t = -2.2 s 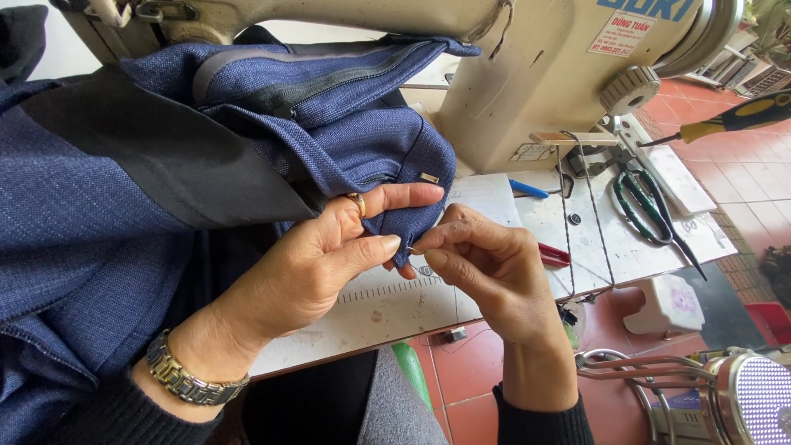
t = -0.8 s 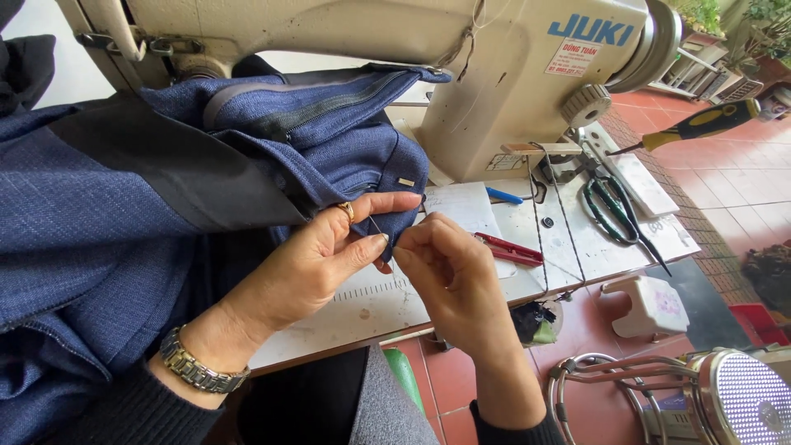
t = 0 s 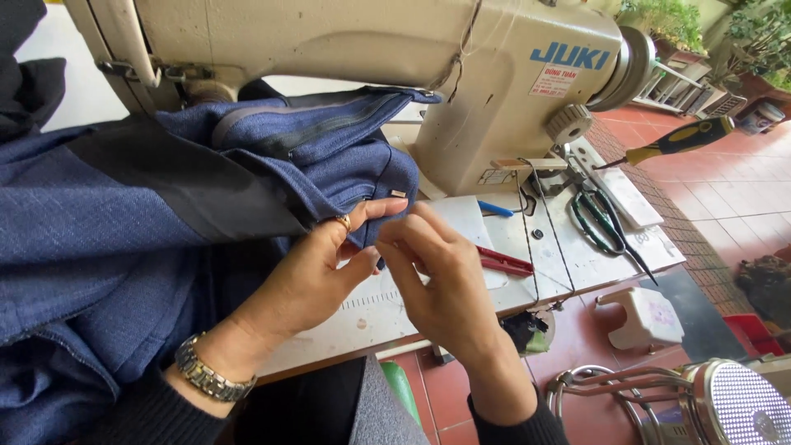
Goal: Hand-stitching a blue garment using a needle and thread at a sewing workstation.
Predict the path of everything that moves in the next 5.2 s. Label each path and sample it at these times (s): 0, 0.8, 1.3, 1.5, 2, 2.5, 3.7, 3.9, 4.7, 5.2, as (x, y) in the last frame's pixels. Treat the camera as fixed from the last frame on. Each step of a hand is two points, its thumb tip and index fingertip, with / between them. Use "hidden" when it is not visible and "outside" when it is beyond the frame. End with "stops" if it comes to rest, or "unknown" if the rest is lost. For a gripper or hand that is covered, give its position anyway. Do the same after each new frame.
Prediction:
sewing needle with thread: (372, 240) (617, 287) (508, 277) (470, 273) (387, 266) (405, 251) (463, 270) (408, 247) (388, 249) (387, 250)
left hand: (375, 254)/(403, 205) (363, 234)/(387, 191) (360, 228)/(383, 187) (360, 230)/(384, 187) (362, 232)/(386, 188) (368, 233)/(388, 190) (365, 235)/(388, 203) (369, 239)/(395, 203) (372, 240)/(393, 211) (371, 240)/(395, 211)
right hand: (390, 244)/(389, 253) (613, 278)/(613, 296) (762, 393)/(766, 385) (645, 328)/(657, 303) (386, 270)/(387, 268) (411, 250)/(410, 260) (471, 274)/(482, 258) (418, 252)/(426, 259) (400, 260)/(391, 254) (401, 260)/(386, 254)

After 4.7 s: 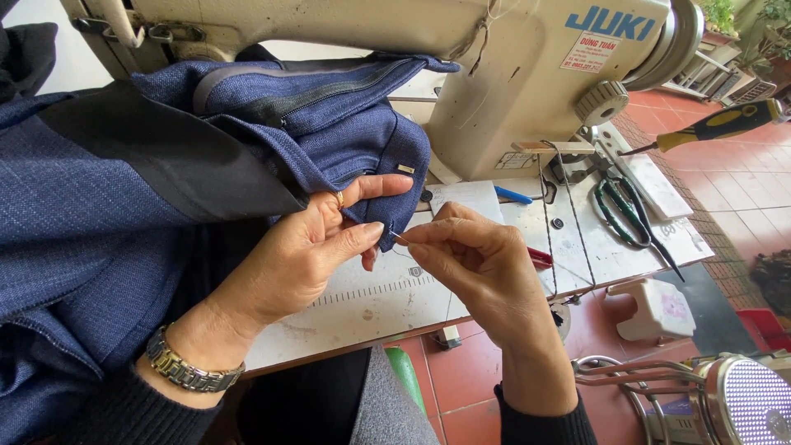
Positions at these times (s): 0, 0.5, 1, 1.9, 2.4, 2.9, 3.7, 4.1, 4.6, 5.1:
sewing needle with thread: (398, 236) (397, 238) (395, 241) (398, 244) (398, 246) (397, 247) (396, 249) (403, 243) (398, 249) (372, 224)
left hand: (381, 227)/(405, 195) (380, 227)/(406, 194) (378, 230)/(412, 193) (381, 237)/(413, 194) (381, 239)/(417, 195) (380, 239)/(418, 193) (381, 239)/(418, 196) (387, 236)/(421, 203) (391, 244)/(426, 209) (382, 242)/(414, 199)
right hand: (411, 249)/(402, 242) (412, 249)/(395, 242) (407, 249)/(394, 246) (407, 253)/(398, 245) (406, 251)/(400, 249) (405, 250)/(402, 251) (403, 251)/(402, 253) (416, 250)/(425, 258) (406, 254)/(410, 264) (407, 223)/(408, 219)

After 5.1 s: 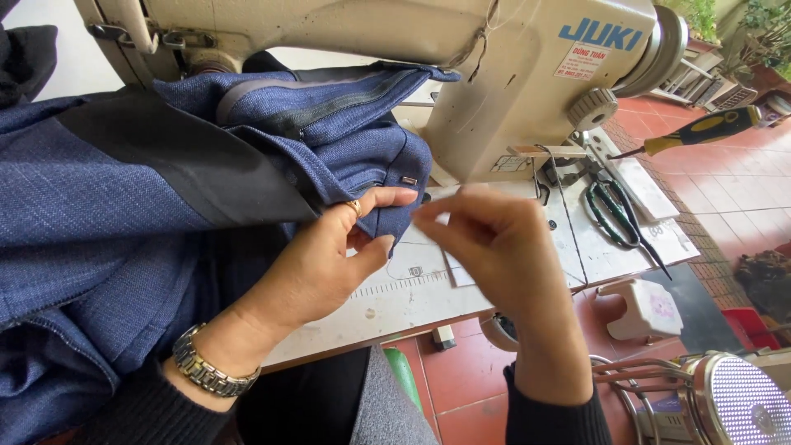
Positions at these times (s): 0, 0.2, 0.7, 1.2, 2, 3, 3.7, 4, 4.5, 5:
sewing needle with thread: (377, 224) (384, 233) (675, 253) (556, 258) (414, 264) (569, 244) (475, 220) (420, 197) (406, 214) (420, 214)
left hand: (387, 242)/(417, 200) (386, 246)/(417, 199) (381, 227)/(408, 192) (376, 222)/(404, 186) (379, 223)/(404, 189) (377, 223)/(403, 191) (377, 228)/(409, 225) (393, 225)/(416, 221) (400, 218)/(410, 243) (381, 223)/(410, 214)
right hand: (413, 223)/(413, 219) (393, 236)/(396, 242) (690, 237)/(691, 252) unknown

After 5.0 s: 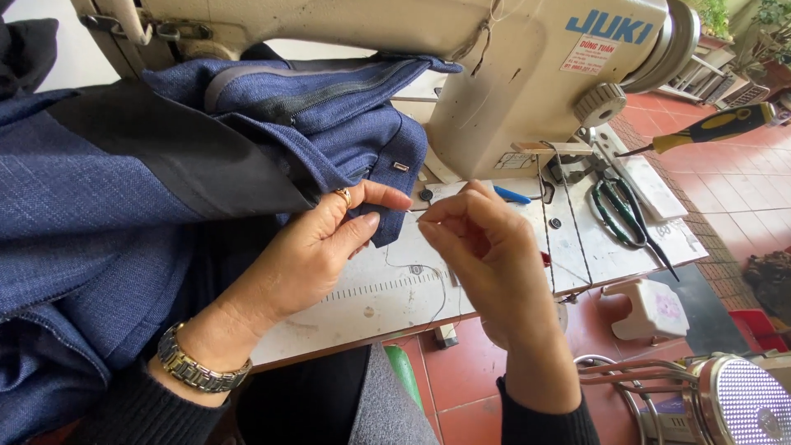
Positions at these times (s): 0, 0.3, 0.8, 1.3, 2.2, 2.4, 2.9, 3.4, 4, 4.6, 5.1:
sewing needle with thread: (417, 214) (390, 228) (397, 234) (397, 236) (397, 242) (397, 241) (400, 244) (401, 245) (400, 249) (398, 249) (407, 243)
left hand: (377, 222)/(407, 214) (379, 224)/(409, 207) (380, 225)/(410, 205) (381, 227)/(412, 208) (384, 236)/(415, 216) (384, 237)/(418, 214) (386, 239)/(419, 217) (387, 240)/(422, 215) (386, 242)/(423, 217) (387, 243)/(425, 218) (391, 235)/(423, 208)
right hand: (425, 229)/(423, 233) (405, 241)/(404, 244) (411, 246)/(404, 242) (410, 246)/(401, 243) (404, 245)/(399, 248) (407, 244)/(402, 246) (409, 247)/(407, 248) (409, 249)/(406, 248) (410, 252)/(408, 251) (404, 249)/(409, 252) (425, 249)/(429, 257)

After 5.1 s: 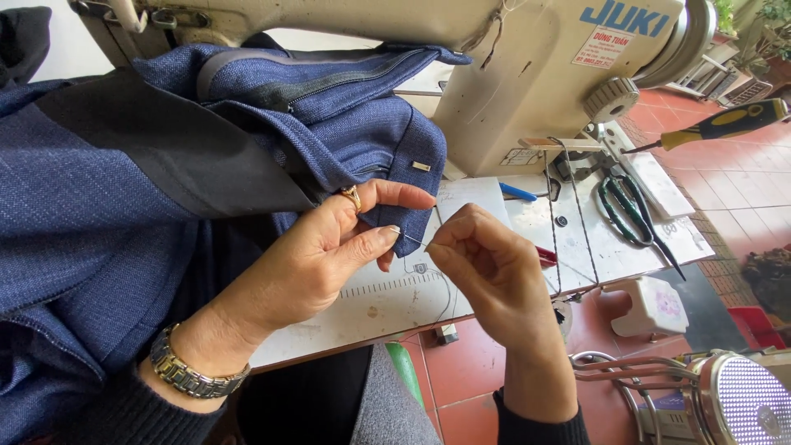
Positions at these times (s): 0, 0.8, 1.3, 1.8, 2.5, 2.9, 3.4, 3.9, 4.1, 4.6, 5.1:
sewing needle with thread: (413, 241) (382, 225) (718, 216) (556, 238) (413, 257) (520, 247) (551, 280) (441, 226) (413, 228) (409, 239) (407, 243)
left hand: (398, 233)/(430, 205) (392, 246)/(427, 205) (388, 238)/(419, 206) (382, 235)/(416, 202) (387, 232)/(416, 201) (384, 229)/(413, 198) (381, 225)/(407, 193) (386, 227)/(415, 199) (391, 229)/(420, 200) stops
right hand: (432, 247)/(436, 256) (417, 226)/(419, 228) (695, 200)/(705, 219) unknown

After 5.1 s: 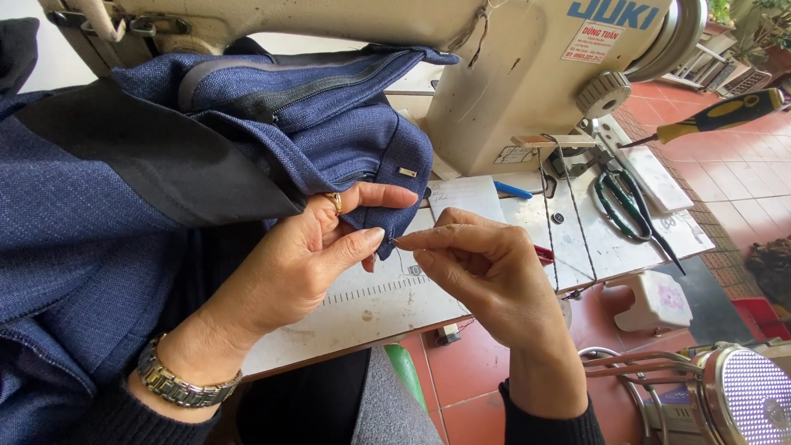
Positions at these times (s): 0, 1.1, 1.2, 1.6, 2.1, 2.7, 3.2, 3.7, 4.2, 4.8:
blue garment with black lining: (167, 185) (172, 188) (172, 188) (171, 189) (170, 190) (171, 190) (169, 191) (171, 188) (169, 188) (180, 196)
sewing needle with thread: (397, 244) (395, 245) (394, 246) (395, 248) (393, 249) (396, 251) (395, 251) (396, 250) (402, 245) (377, 232)
left hand: (383, 234)/(412, 205) (382, 240)/(417, 208) (381, 241)/(416, 208) (380, 242)/(416, 210) (380, 245)/(419, 213) (381, 248)/(421, 214) (379, 248)/(421, 214) (382, 246)/(420, 212) (386, 240)/(421, 207) (390, 252)/(407, 211)
right hand: (417, 253)/(396, 246) (411, 253)/(396, 250) (411, 254)/(395, 250) (408, 251)/(396, 249) (408, 252)/(396, 251) (410, 254)/(399, 250) (408, 253)/(400, 251) (407, 253)/(401, 251) (419, 250)/(428, 262) (389, 228)/(389, 186)

